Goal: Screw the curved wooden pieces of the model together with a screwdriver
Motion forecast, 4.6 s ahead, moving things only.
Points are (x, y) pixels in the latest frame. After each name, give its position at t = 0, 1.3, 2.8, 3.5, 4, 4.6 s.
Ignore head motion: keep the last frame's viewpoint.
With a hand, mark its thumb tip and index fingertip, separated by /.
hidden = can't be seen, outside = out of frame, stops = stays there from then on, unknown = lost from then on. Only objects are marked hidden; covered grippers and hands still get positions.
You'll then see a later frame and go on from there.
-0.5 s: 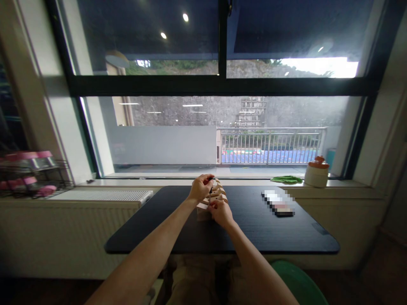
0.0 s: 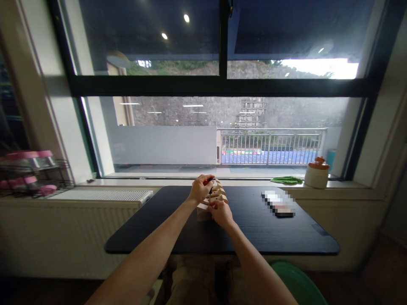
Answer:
right hand: (209, 207)/(209, 207) (209, 207)/(209, 207) (218, 211)/(217, 202) (214, 210)/(211, 204) (208, 206)/(207, 203) (217, 196)/(214, 190)

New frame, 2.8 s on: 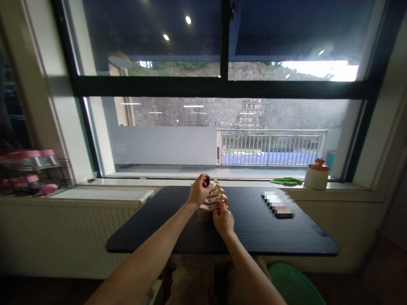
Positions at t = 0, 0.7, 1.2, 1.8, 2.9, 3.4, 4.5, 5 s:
black-handled screwdriver: (208, 186) (210, 184) (206, 185) (208, 186) (215, 207) (213, 206) (213, 204) (205, 186)
left hand: (212, 185)/(211, 179) (213, 185)/(214, 179) (210, 184)/(210, 178) (210, 183)/(208, 178) (201, 218)/(206, 206) (206, 216)/(210, 207) (204, 215)/(208, 205) (209, 184)/(209, 180)
right hand: (218, 211)/(217, 202) (215, 210)/(212, 205) (209, 207)/(207, 203) (218, 196)/(215, 190) (219, 208)/(220, 211) (216, 207)/(216, 208) (217, 205)/(213, 202) unknown

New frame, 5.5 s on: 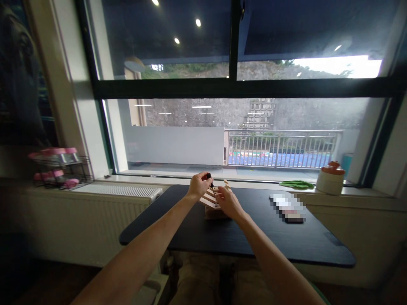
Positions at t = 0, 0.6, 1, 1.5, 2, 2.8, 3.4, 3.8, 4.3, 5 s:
left hand: (215, 179)/(214, 177) (218, 181)/(217, 182) (218, 183)/(217, 183) (218, 183)/(218, 183) (218, 182)/(217, 184) (222, 183)/(220, 183) (223, 183)/(221, 177) stops

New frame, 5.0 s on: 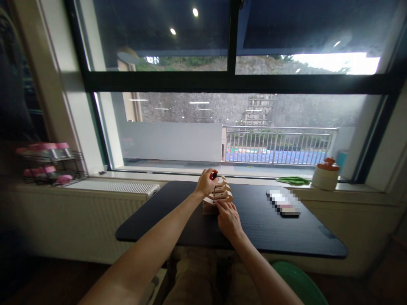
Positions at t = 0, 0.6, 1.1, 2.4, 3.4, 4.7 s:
right hand: (222, 214)/(215, 202) (222, 214)/(215, 202) (222, 214)/(215, 203) (222, 214)/(215, 202) (222, 213)/(215, 203) (230, 199)/(228, 199)

